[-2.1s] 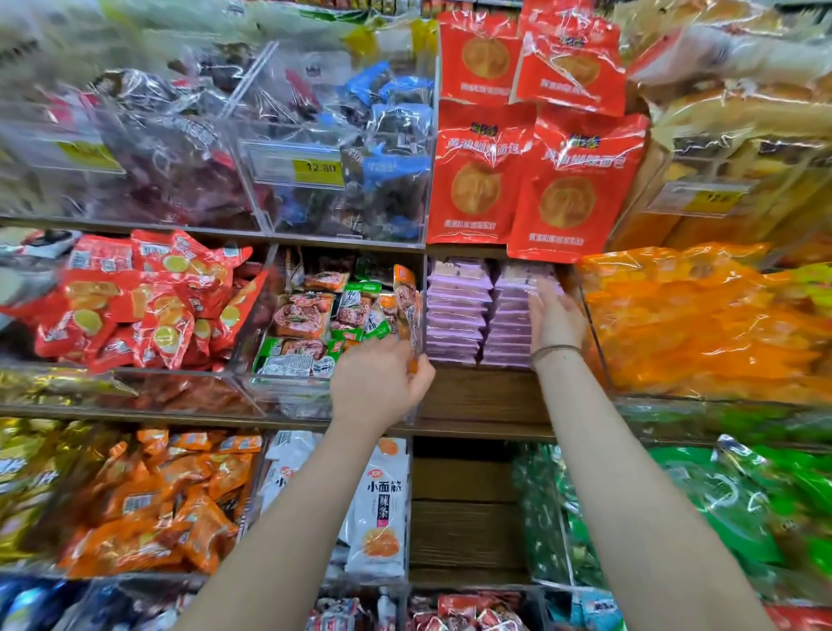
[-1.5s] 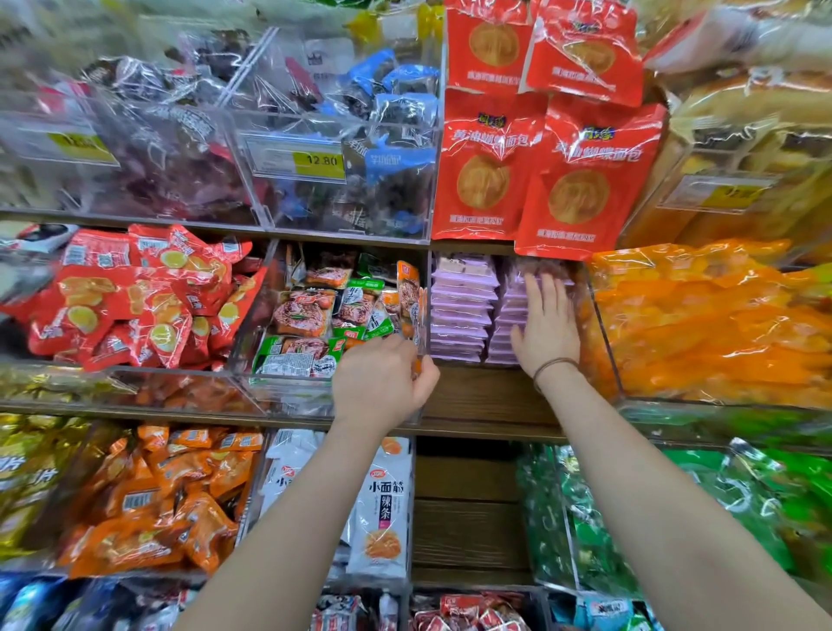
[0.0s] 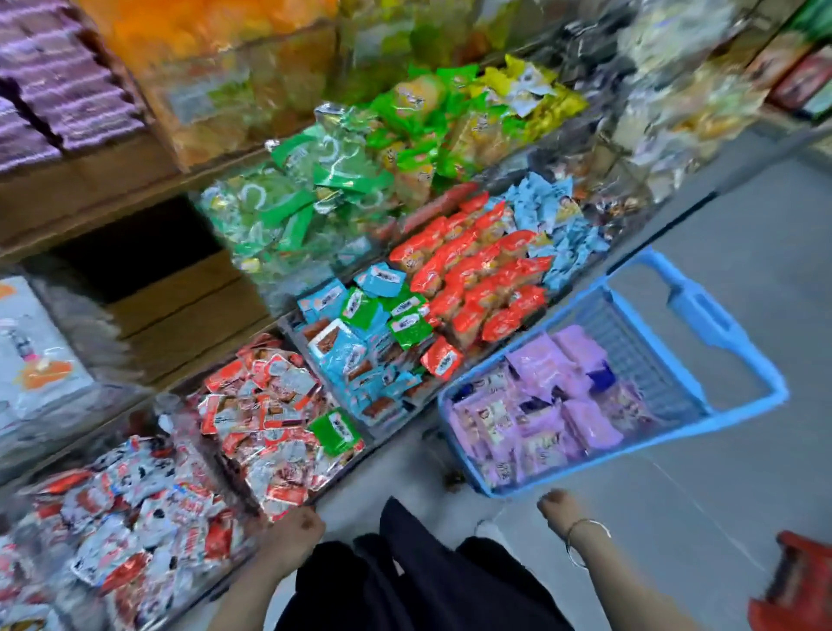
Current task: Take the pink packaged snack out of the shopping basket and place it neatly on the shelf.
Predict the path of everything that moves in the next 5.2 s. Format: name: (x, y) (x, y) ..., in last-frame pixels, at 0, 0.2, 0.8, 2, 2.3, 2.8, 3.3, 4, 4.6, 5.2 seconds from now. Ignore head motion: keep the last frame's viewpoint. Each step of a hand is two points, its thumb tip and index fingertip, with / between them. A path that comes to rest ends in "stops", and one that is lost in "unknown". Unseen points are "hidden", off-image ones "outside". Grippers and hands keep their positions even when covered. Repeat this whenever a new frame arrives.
pink snack packet: (591, 424) (591, 424) (591, 424) (577, 426) (581, 421) (553, 461) (508, 521) (532, 463) hidden hidden
pink snack packet: (541, 449) (541, 449) (541, 449) (541, 449) (541, 449) (542, 450) (543, 452) (575, 439) (578, 444) (502, 514)
left hand: (317, 522)/(314, 540) (395, 488)/(398, 512) (506, 505)/(497, 498) (558, 520)/(526, 475) (558, 496)/(527, 478) (560, 472)/(543, 461) (522, 542)/(501, 528) (521, 442)/(514, 449) (608, 431)/(534, 425) (511, 509)/(497, 501)
right hand: (547, 510)/(551, 516) (591, 457)/(591, 472) (641, 421)/(639, 430) (573, 424)/(584, 424) (579, 419)/(578, 413) (584, 446)/(551, 426) (553, 447)/(536, 428) (562, 421)/(554, 421) (553, 412)/(550, 405) (545, 417)/(537, 422)

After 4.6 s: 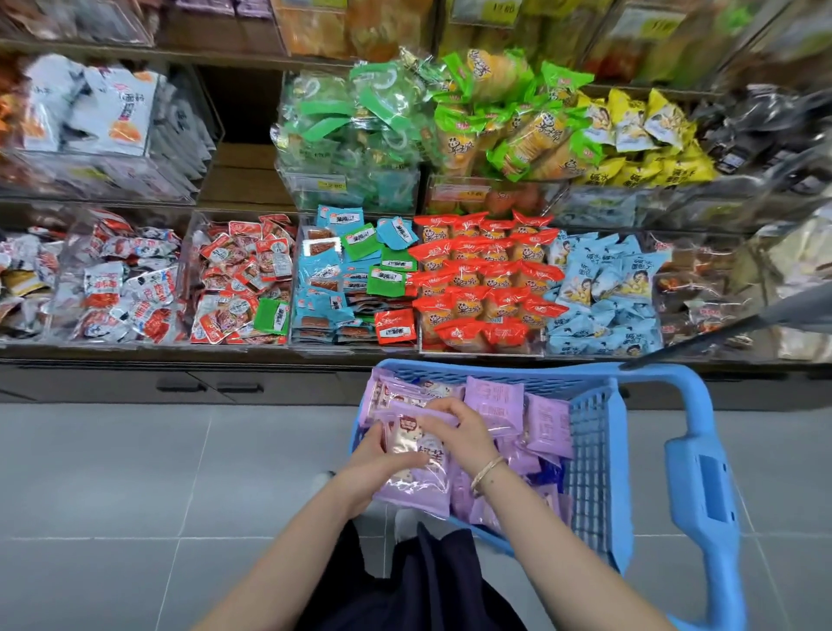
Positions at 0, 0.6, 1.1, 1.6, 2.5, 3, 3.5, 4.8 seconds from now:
pink snack packet: (416, 462) (315, 463) (268, 481) (302, 456) hidden hidden hidden hidden
pink snack packet: (397, 398) (397, 398) (398, 406) (371, 416) (277, 459) (294, 455) (246, 410) (11, 122)
pink snack packet: (441, 400) (441, 400) (441, 400) (441, 400) (441, 400) (442, 402) (427, 404) (193, 115)
left hand: (433, 459)/(405, 423) (320, 463)/(321, 452) (265, 480)/(274, 469) (299, 450)/(305, 444) (286, 456)/(280, 457) (300, 454)/(298, 449) (257, 410)/(262, 406) outside/(44, 125)
right hand: (419, 417)/(423, 412) (442, 443)/(437, 445) (385, 431)/(394, 435) (374, 428)/(367, 436) (435, 420)/(445, 429) (443, 417)/(447, 413) (446, 420)/(440, 423) (191, 123)/(192, 103)

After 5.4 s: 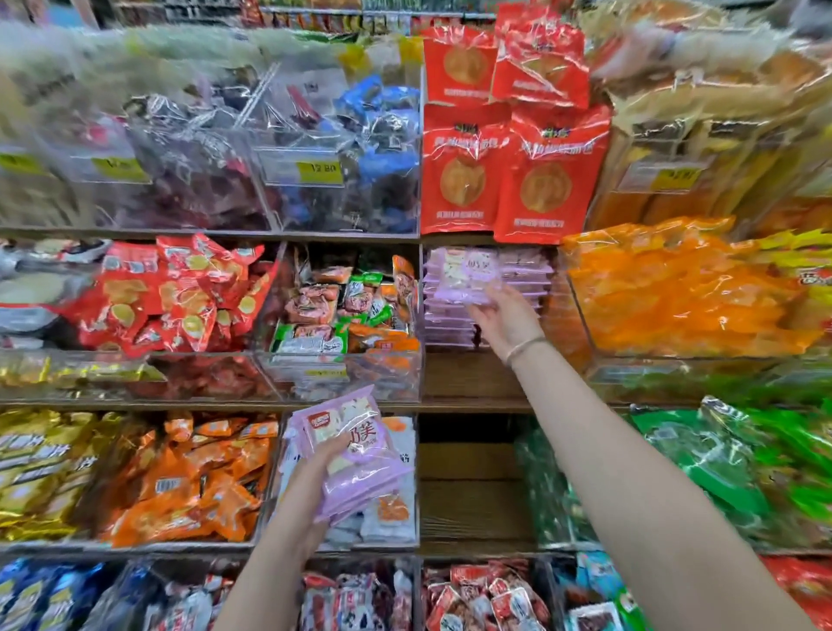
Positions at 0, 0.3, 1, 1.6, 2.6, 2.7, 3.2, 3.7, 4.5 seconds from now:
pink snack packet: hidden hidden hidden hidden (383, 473) (384, 472) (383, 479) (399, 482) (484, 415)
pink snack packet: (348, 446) (353, 441) (362, 463) (370, 478) (518, 379) (517, 382) (511, 372) stops
pink snack packet: (467, 276) (457, 274) (446, 366) (450, 372) stops
left hand: (351, 442)/(357, 433) (356, 435)/(363, 427) (366, 456)/(366, 449) (373, 470)/(375, 456) (364, 446)/(383, 453) (358, 444)/(383, 453) (363, 449)/(386, 455) (362, 459)/(403, 456) (373, 497)/(390, 497)
right hand: (481, 288)/(483, 281) (473, 291)/(476, 284) (460, 371)/(465, 365) (451, 411)/(454, 414) (528, 397)/(524, 396) (528, 411)/(543, 410) (498, 423)/(507, 383) (427, 485)/(429, 490) (510, 417)/(498, 429)

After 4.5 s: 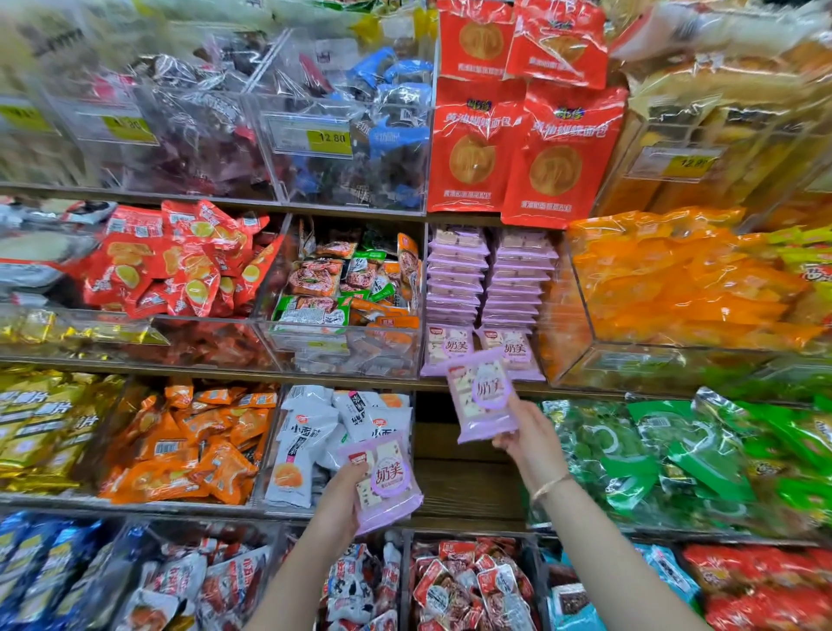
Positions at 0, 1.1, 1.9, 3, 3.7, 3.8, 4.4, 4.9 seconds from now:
pink snack packet: (386, 479) (382, 480) (469, 441) (508, 343) (512, 338) (512, 337) (517, 342) (517, 342)
pink snack packet: (481, 394) (452, 337) stops
left hand: (368, 468)/(385, 469) (371, 467)/(384, 463) (429, 427)/(434, 416) (413, 485)/(398, 449) (414, 486)/(399, 450) (415, 486)/(399, 451) (425, 572)/(424, 549) outside
right hand: (506, 397)/(494, 409) (472, 353)/(488, 337) (484, 456)/(474, 454) (494, 378)/(503, 347) (502, 370)/(499, 340) (501, 369)/(500, 340) (529, 552)/(533, 525) outside

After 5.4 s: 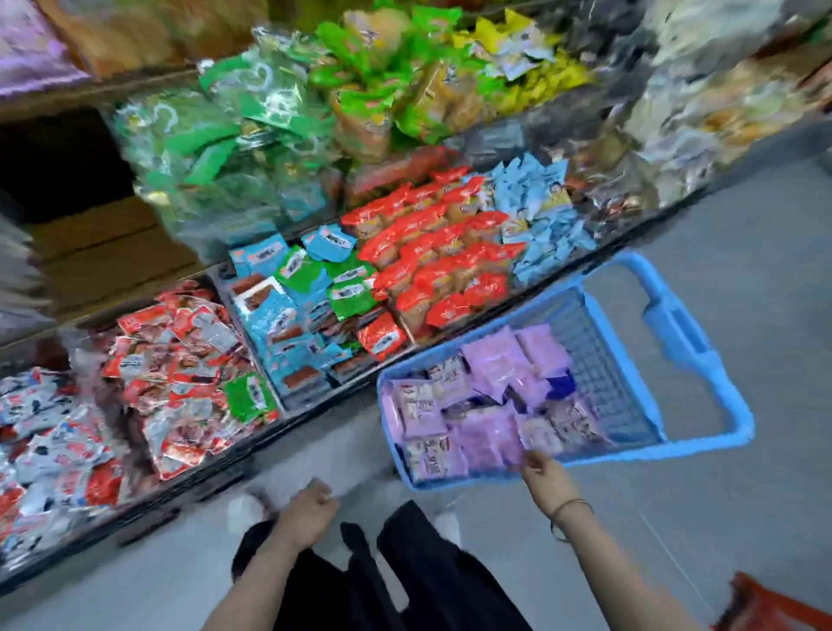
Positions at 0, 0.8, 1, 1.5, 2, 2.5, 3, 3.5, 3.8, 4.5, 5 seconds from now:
pink snack packet: (575, 419) (565, 415) (564, 411) (523, 438) (522, 437) (534, 448) (538, 436) (533, 444) hidden hidden hidden
pink snack packet: hidden hidden hidden (603, 424) (585, 419) (591, 395) (581, 414) (591, 433) (594, 447) (498, 494) (494, 469)
left hand: (333, 504)/(334, 506) (448, 544)/(435, 496) (454, 505)/(438, 471) (499, 432)/(503, 431) (505, 461)/(496, 444) (500, 458)/(515, 454) (530, 433)/(526, 426) (504, 410)/(514, 409) (574, 413)/(555, 421) (483, 514)/(479, 493) (458, 481)/(469, 463)
right hand: (522, 471)/(519, 468) (574, 431)/(585, 396) (574, 425)/(579, 414) (543, 469)/(523, 444) (591, 419)/(571, 396) (599, 398)/(596, 396) (578, 422)/(561, 395) (571, 407)/(547, 398) (533, 404)/(513, 387) (555, 443)/(553, 440) (547, 426)/(542, 425)

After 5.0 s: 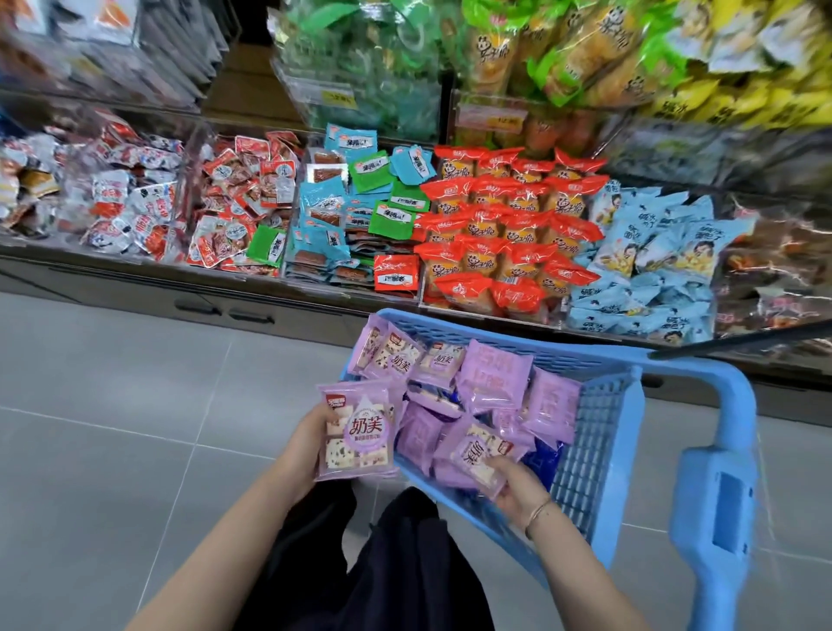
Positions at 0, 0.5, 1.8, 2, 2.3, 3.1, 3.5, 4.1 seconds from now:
pink snack packet: (358, 429) (390, 407) hidden hidden hidden hidden hidden hidden
pink snack packet: (477, 454) (456, 448) (307, 435) (299, 443) (315, 433) (326, 401) (144, 370) (3, 297)
pink snack packet: (493, 377) (493, 377) (493, 373) (493, 374) (478, 369) (387, 384) (210, 346) (128, 234)
left hand: (338, 422)/(359, 416) (384, 385)/(400, 399) (324, 431)/(315, 419) (310, 439)/(307, 425) (326, 428)/(326, 421) (340, 393)/(348, 381) (135, 362)/(163, 352) outside/(7, 284)
right hand: (481, 467)/(477, 461) (472, 437)/(463, 420) (501, 385)/(497, 389) (499, 377)/(495, 382) (480, 379)/(495, 371) (392, 407)/(418, 351) (220, 363)/(233, 332) (135, 227)/(148, 205)

